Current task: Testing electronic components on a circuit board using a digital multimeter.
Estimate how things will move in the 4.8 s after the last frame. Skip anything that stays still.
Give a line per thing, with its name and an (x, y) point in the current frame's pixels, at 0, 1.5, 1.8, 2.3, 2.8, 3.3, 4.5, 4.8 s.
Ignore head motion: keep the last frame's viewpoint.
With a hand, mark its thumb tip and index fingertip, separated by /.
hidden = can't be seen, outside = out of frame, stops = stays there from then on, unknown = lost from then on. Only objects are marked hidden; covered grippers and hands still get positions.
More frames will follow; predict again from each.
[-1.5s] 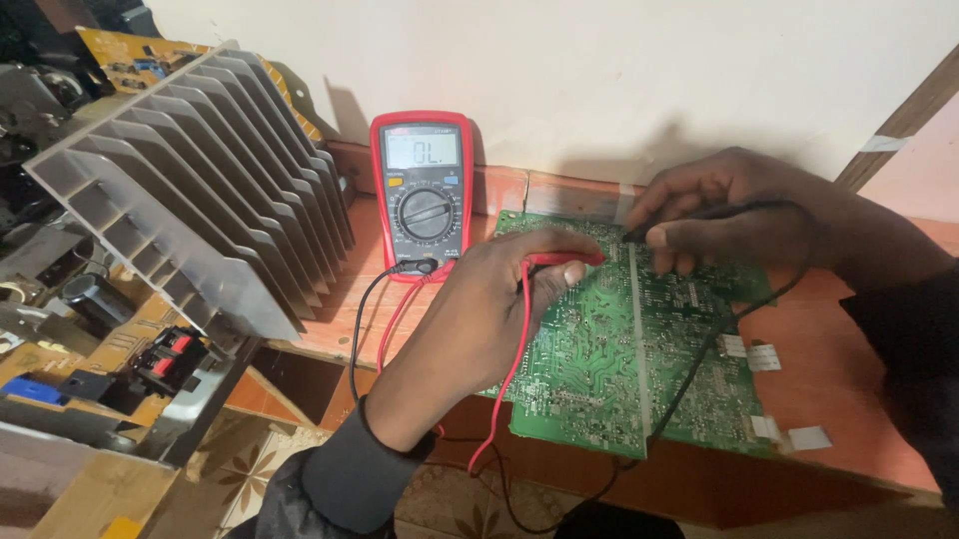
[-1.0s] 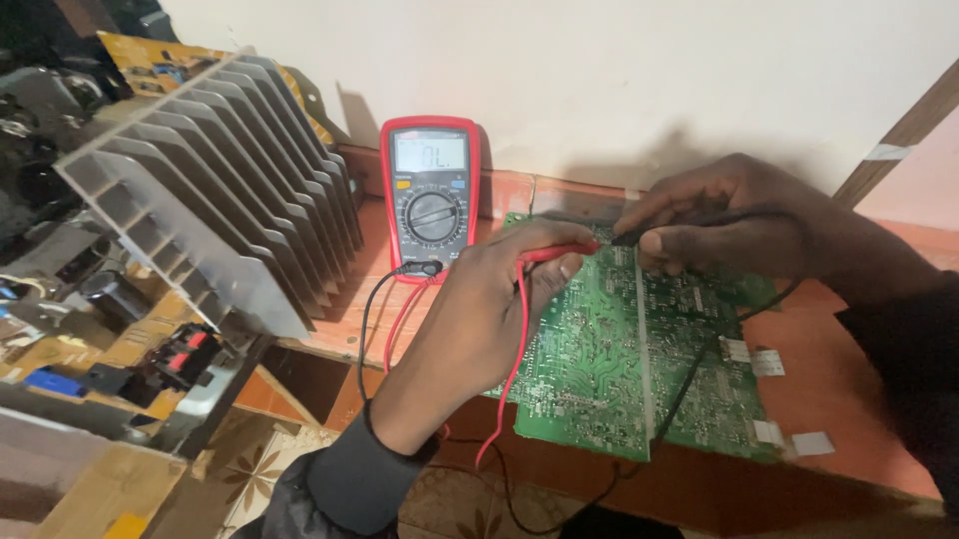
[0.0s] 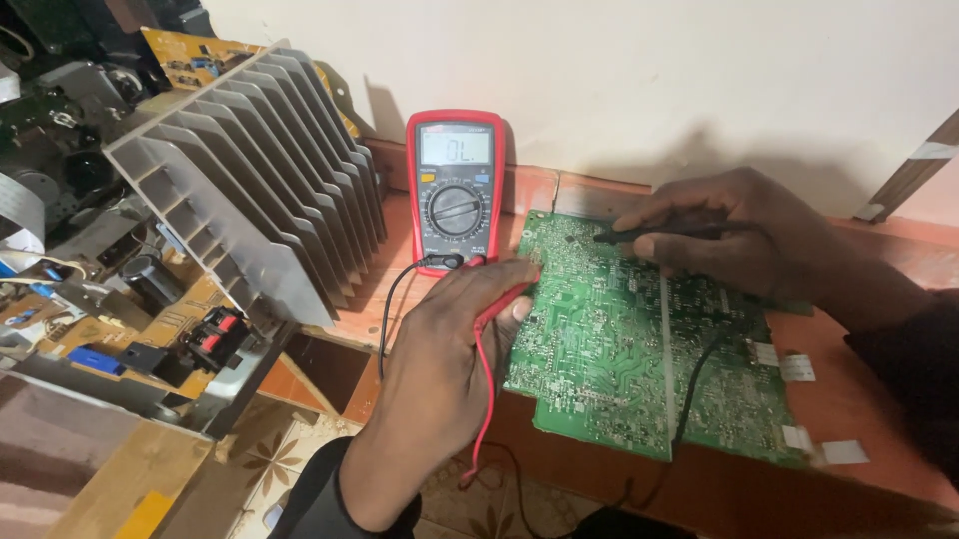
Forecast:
red multimeter probe: (503, 301) (466, 319) (459, 348) (462, 344) (463, 341) (463, 341) (629, 206) (598, 199)
black multimeter probe: (659, 232) (640, 283) (633, 298) (638, 302) (638, 307) (640, 305) (784, 204) (779, 227)
left hand: (499, 310)/(535, 267) (476, 317)/(506, 313) (475, 344)/(508, 346) (478, 343)/(512, 342) (479, 338)/(514, 344) (482, 335)/(516, 344) (657, 214)/(632, 227) (622, 219)/(620, 218)
right hand: (643, 252)/(616, 233) (638, 305)/(609, 302) (630, 316)/(597, 307) (633, 324)/(602, 324) (633, 326)/(602, 326) (635, 326)/(602, 320) (733, 222)/(726, 216) (722, 241)/(717, 231)

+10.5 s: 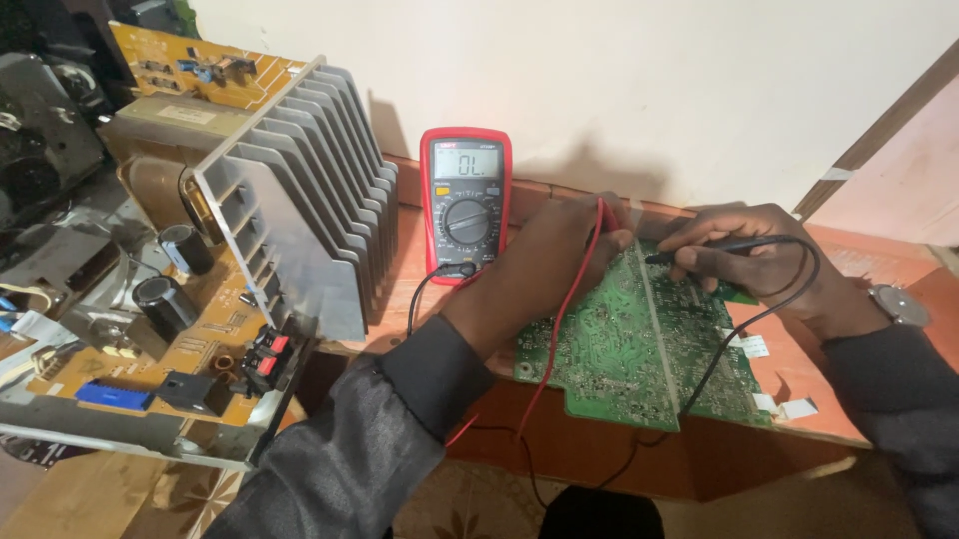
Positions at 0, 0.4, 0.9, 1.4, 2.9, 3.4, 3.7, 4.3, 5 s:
red multimeter probe: (608, 217) (609, 216) (609, 219) (608, 217) (590, 214) (592, 222) (593, 225) (594, 195) (590, 195)
black multimeter probe: (704, 250) (710, 247) (764, 234) (763, 234) (703, 236) (693, 244) (696, 245) (685, 251) (673, 257)
left hand: (625, 234)/(617, 249) (625, 232)/(616, 249) (625, 235)/(612, 254) (623, 235)/(611, 252) (598, 224)/(601, 226) (583, 232)/(594, 239) (580, 232)/(590, 243) (592, 204)/(587, 202) (577, 212)/(576, 213)
right hand: (682, 257)/(664, 251) (686, 255)/(668, 249) (728, 251)/(723, 263) (718, 252)/(715, 264) (688, 250)/(667, 236) (678, 257)/(654, 241) (681, 258)/(655, 241) (676, 264)/(655, 253) (667, 271)/(639, 255)

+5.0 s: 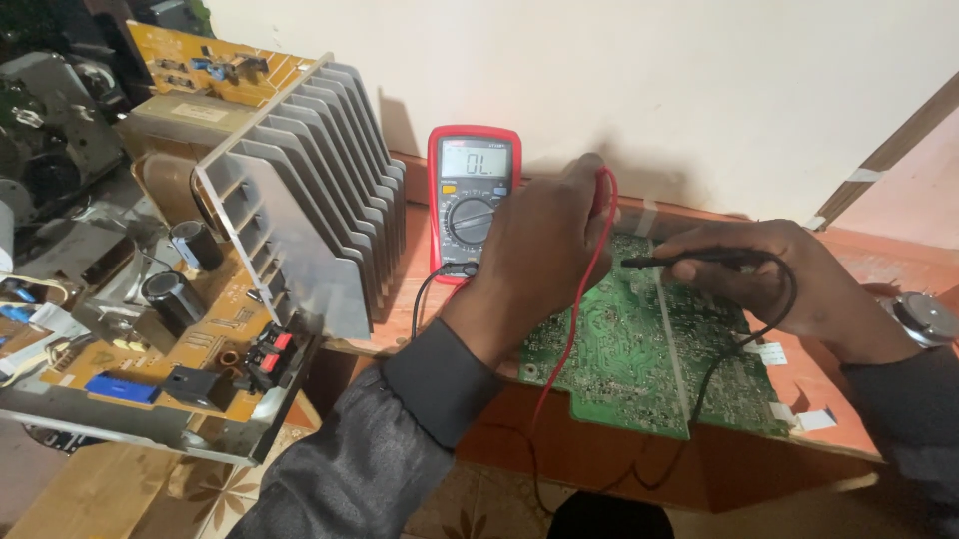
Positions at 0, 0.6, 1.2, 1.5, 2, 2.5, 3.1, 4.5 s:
red multimeter probe: (601, 195) (602, 194) (602, 191) (603, 192) (603, 192) (604, 194) (617, 201) (652, 207)
black multimeter probe: (686, 259) (687, 252) (684, 254) (686, 248) (688, 249) (758, 207) (770, 242) (784, 258)
left hand: (587, 212)/(586, 212) (596, 212)/(589, 208) (592, 218)/(587, 211) (601, 210)/(592, 204) (598, 209)/(592, 206) (594, 210)/(590, 215) (623, 199)/(602, 222) (651, 222)/(641, 227)
right hand: (680, 273)/(651, 257) (683, 267)/(655, 251) (678, 269)/(649, 251) (679, 263)/(655, 245) (681, 261)/(653, 245) (722, 226)/(722, 235) (734, 262)/(725, 261) (736, 260)/(723, 265)

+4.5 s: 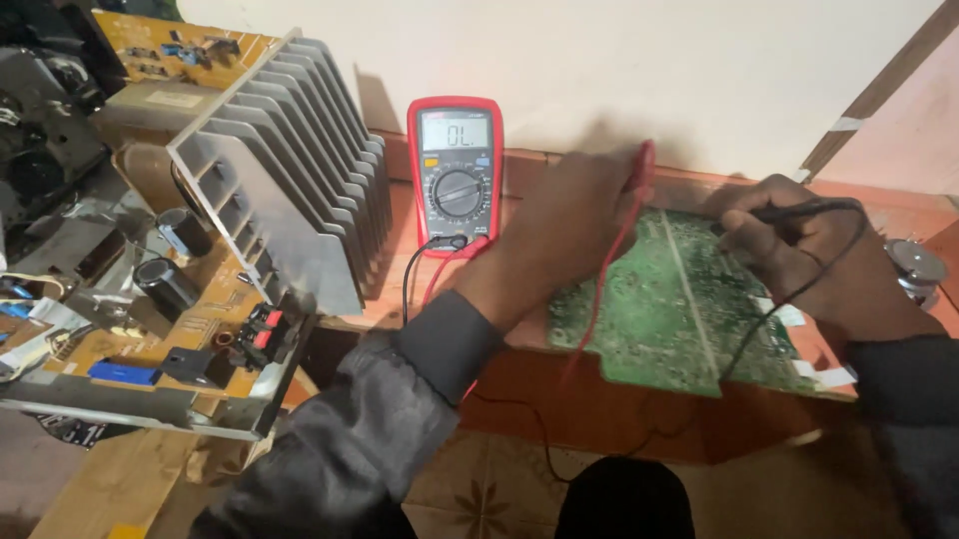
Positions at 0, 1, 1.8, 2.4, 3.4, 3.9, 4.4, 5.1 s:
black multimeter probe: (773, 214) (772, 196) (783, 195) (775, 197) stops
right hand: (726, 220)/(714, 226) (727, 194)/(723, 232) (734, 203)/(726, 223) (735, 203)/(721, 216) (721, 201)/(721, 224) (722, 201)/(720, 223) (724, 208)/(720, 219) (718, 209)/(712, 222)

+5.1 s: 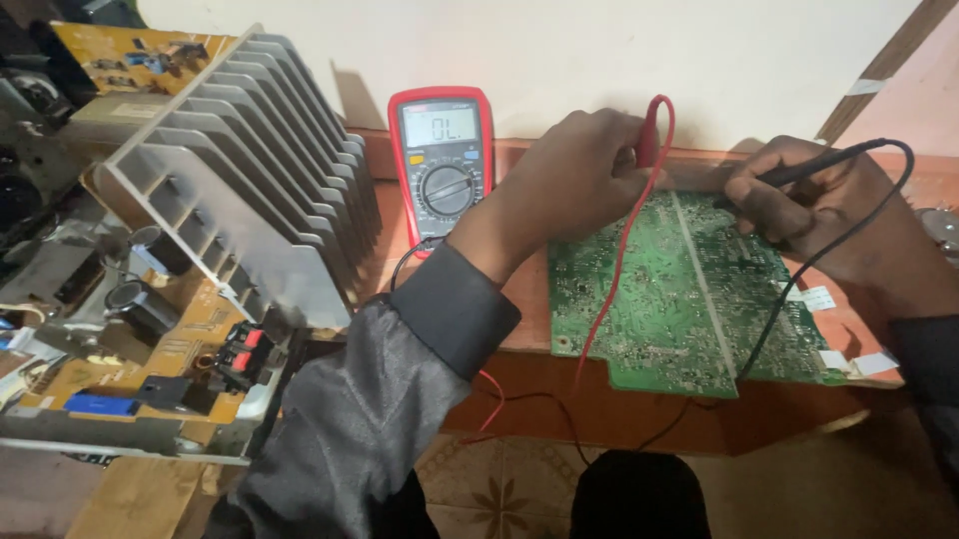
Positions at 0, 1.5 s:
right hand: (732, 187)/(725, 202) (806, 220)/(738, 185)

